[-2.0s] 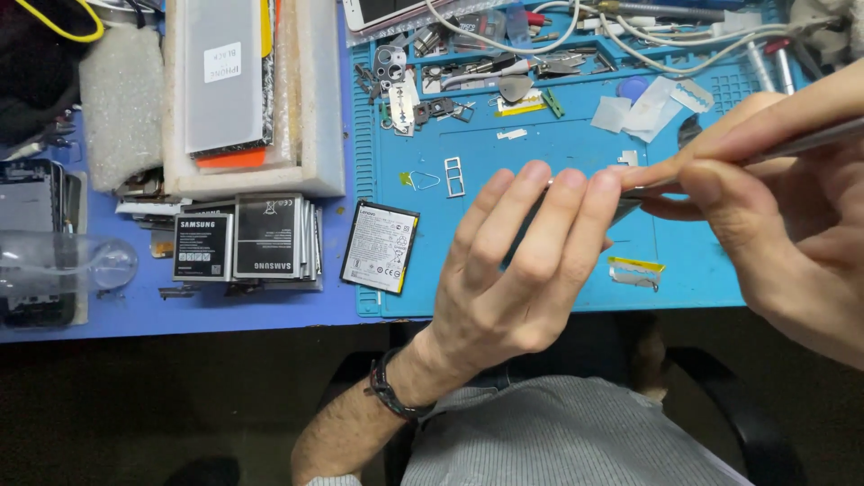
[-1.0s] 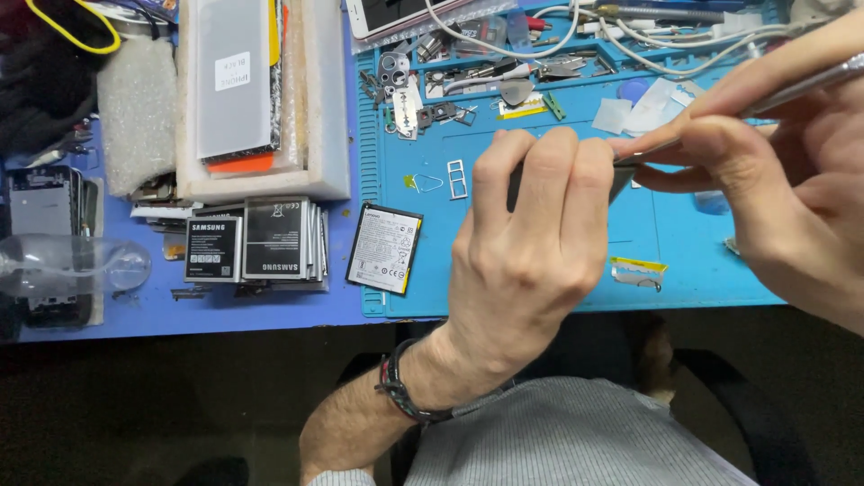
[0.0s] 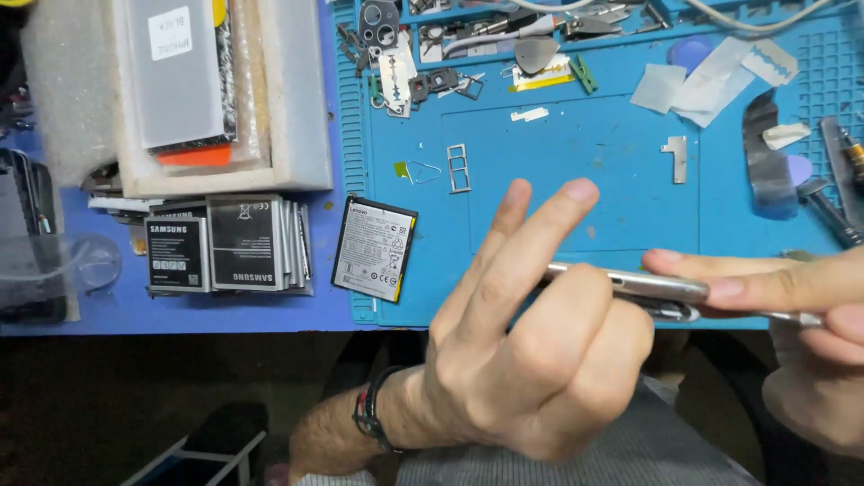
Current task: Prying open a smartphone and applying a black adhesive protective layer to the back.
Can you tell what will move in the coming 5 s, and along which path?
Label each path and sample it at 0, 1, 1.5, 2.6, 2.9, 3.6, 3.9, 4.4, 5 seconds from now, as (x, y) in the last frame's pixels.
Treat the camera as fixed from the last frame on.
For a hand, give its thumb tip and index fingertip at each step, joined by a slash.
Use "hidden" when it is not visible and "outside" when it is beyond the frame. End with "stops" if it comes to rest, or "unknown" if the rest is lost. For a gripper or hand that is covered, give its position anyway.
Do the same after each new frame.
silver smartphone: (621, 289) (617, 300) (667, 264) (634, 236) (636, 247) (638, 215) (627, 212) (607, 257) (613, 242)
thin metal pry tool: (803, 319) (789, 267) (780, 234) outside outside outside outside (812, 224) (847, 226)
left hand: (621, 302)/(636, 309) (614, 309)/(623, 322) (632, 222)/(642, 249) (650, 205)/(666, 196) (667, 274)/(634, 180) (642, 186)/(632, 161) (633, 216)/(610, 192) (605, 260)/(595, 234) (596, 224)/(587, 231)

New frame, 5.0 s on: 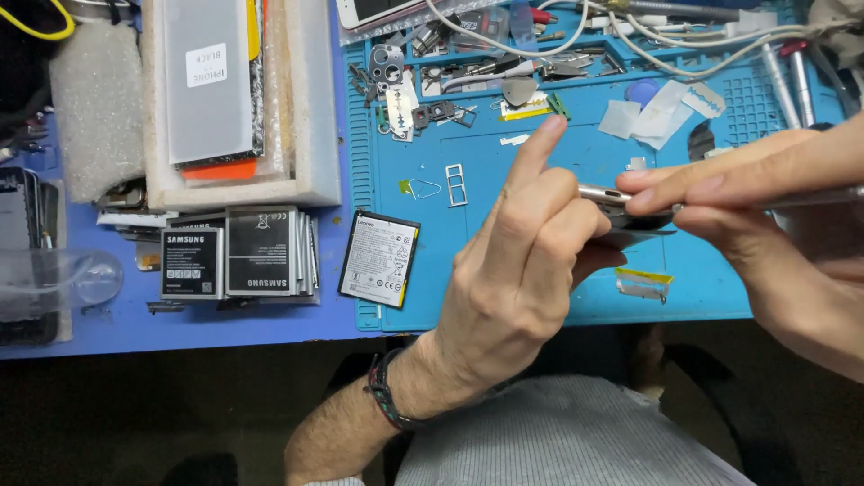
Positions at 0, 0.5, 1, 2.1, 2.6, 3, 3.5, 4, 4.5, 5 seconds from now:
thin metal pry tool: (783, 201) (796, 191) (797, 191) (798, 152) (799, 185) (787, 161) (798, 185) (794, 163) (796, 177) (800, 151)
left hand: (599, 207)/(594, 209) (606, 221)/(591, 212) (601, 204)/(592, 199) (605, 205)/(597, 205) (591, 201)/(600, 217) (587, 205)/(600, 215) (587, 203)/(595, 222) (593, 207)/(598, 228) (578, 200)/(598, 225) (578, 206)/(599, 235)
right hand: (681, 198)/(661, 211) (717, 186)/(693, 195) (730, 182)/(721, 193) (813, 185)/(754, 144) (716, 176)/(692, 194) (820, 164)/(764, 162) (717, 175)/(718, 179) (761, 132)/(701, 161) (690, 185)/(667, 201) (676, 175)/(688, 200)

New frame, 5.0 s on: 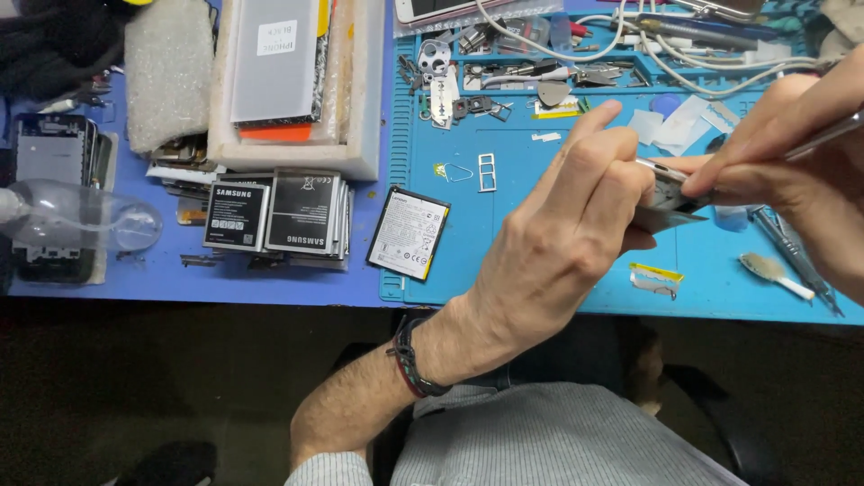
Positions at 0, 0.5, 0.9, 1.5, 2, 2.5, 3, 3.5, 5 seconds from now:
silver smartphone: (656, 197) (649, 193) (642, 201) (641, 206) (646, 200) (633, 202) (639, 199) (636, 192) (601, 199)
thin metal pry tool: (810, 144) outside (689, 276) stops
flexible black sheet: hidden (853, 190) (853, 190) (861, 191) (853, 183) (746, 173) (700, 151) (681, 138) (656, 128)
left hand: (608, 184)/(631, 198) (632, 206)/(633, 184) (666, 218)/(637, 183) (668, 213)/(641, 182) (656, 204)/(638, 182) (639, 194)/(633, 168) (655, 196)/(645, 160) (663, 195)/(653, 153) (545, 153)/(545, 149)
right hand: (700, 158)/(709, 182) outside/(848, 193) (694, 284)/(696, 255) (852, 194)/outside outside (717, 159)/(717, 137) (703, 118)/(708, 116) (674, 115)/(679, 118) (696, 145)/(714, 140)

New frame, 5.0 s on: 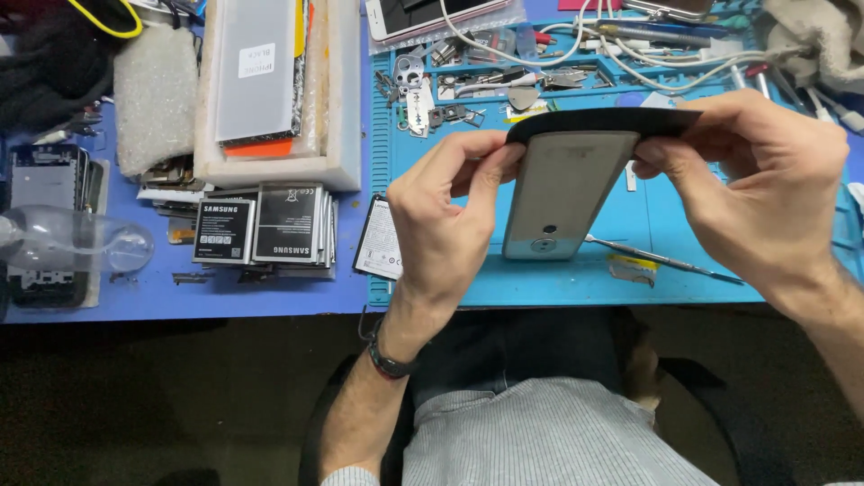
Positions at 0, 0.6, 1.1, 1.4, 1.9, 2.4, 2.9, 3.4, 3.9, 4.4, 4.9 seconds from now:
silver smartphone: (564, 192) (558, 210) (563, 210) (556, 212) (562, 219) (561, 207) (562, 206) (558, 211) (563, 215) stops
flexible black sheet: (603, 121) (594, 150) (601, 157) (590, 152) (593, 165) (602, 151) (591, 149) (587, 164) (602, 163) (611, 167) (597, 165)
left hand: (506, 151)/(506, 147) (499, 181)/(493, 174) (504, 176)/(504, 187) (491, 182)/(489, 206) (501, 193)/(501, 198) (508, 170)/(510, 177) (494, 174)/(493, 197) (496, 198)/(503, 197) (507, 189)/(502, 195) (518, 178)/(517, 187) (501, 198)/(507, 199)
right hand: (650, 137)/(664, 131) (653, 156)/(648, 153) (657, 171)/(640, 173) (642, 171)/(647, 168) (650, 178)/(651, 169) (644, 175)/(631, 175) (646, 168)/(643, 159) (656, 154)/(645, 162) (652, 180)/(645, 181) (656, 192)/(645, 188) (659, 189)/(666, 174)

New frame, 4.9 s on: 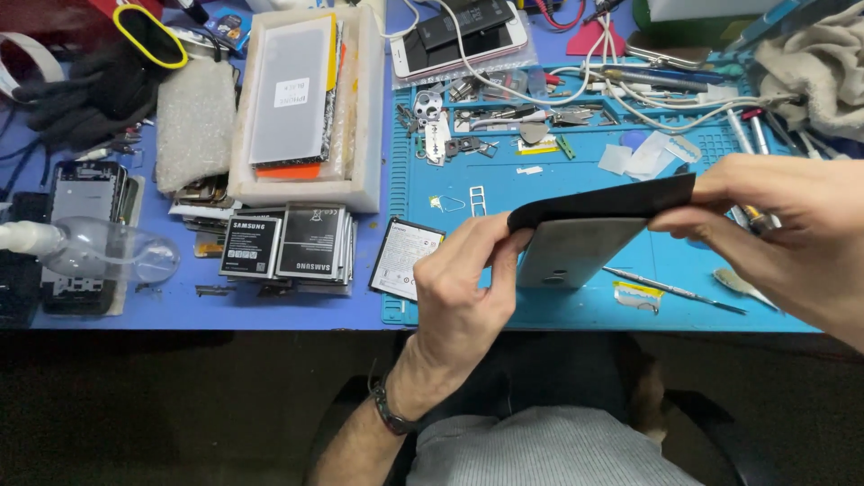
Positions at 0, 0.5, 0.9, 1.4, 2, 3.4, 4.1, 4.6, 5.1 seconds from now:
left hand: (515, 229)/(520, 231) (515, 231)/(514, 238) (531, 215)/(528, 229) (516, 231)/(519, 242) (512, 236)/(515, 244) (514, 244)/(517, 247) (518, 233)/(519, 240) (514, 245)/(520, 245) (519, 221)/(520, 234)
right hand: (661, 226)/(667, 212) (651, 222)/(644, 222) (650, 220)/(638, 221) (661, 214)/(652, 211) (660, 219)/(651, 219) (653, 229)/(660, 221) (653, 233)/(647, 223) (656, 221)/(684, 201) (643, 225)/(635, 219)

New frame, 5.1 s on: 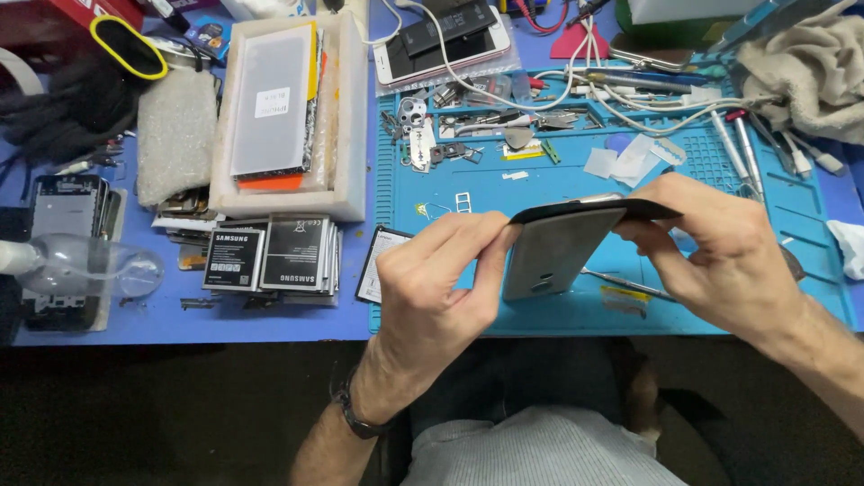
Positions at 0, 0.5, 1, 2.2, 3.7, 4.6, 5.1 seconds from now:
silver smartphone: (556, 252) (556, 248) (554, 249) (550, 259) (562, 239) (571, 246) (582, 224)
flexible black sheet: (594, 207) (584, 202) (582, 203) (577, 209) (597, 191) (615, 181) hidden
left hand: (502, 223)/(503, 236) (491, 231)/(498, 234) (492, 228)/(493, 238) (486, 238)/(484, 240) (588, 223)/(618, 213) (601, 222)/(630, 231) (607, 223)/(626, 217)
right hand: (630, 224)/(621, 219) (631, 213)/(634, 207) (628, 216)/(628, 212) (618, 221)/(608, 185) (646, 198)/(646, 185) (709, 152)/(674, 135) unknown

